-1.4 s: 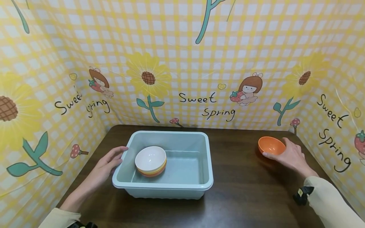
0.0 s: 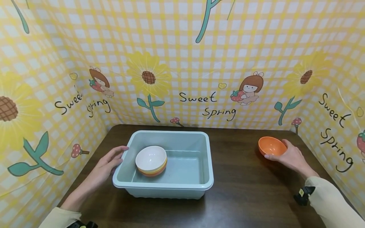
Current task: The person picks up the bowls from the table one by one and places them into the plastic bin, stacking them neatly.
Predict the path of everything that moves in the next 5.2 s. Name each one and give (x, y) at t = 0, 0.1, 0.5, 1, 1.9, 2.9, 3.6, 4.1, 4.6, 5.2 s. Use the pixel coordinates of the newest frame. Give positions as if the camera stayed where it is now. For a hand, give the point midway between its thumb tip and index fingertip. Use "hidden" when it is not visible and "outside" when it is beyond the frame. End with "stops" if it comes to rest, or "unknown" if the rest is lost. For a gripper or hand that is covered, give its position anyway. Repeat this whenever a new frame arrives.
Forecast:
orange plastic bowl: (272, 148) (272, 147) (272, 149) (271, 149) (266, 155) (260, 160) (253, 157) (243, 153) (232, 149) (217, 144)
right hand: (267, 146) (267, 146) (267, 146) (266, 146) (261, 152) (255, 157) (248, 155) (238, 150) (227, 146) (213, 142)

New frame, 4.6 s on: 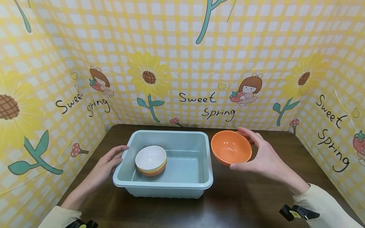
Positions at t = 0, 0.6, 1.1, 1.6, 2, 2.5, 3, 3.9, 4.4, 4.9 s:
orange plastic bowl: (231, 148) (217, 144) (205, 143) (194, 139) (182, 137) (171, 135) (161, 136) (151, 142) (149, 148) (149, 152)
right hand: (227, 145) (213, 142) (201, 141) (190, 137) (178, 134) (166, 134) (158, 133) (148, 138) (147, 143) (146, 147)

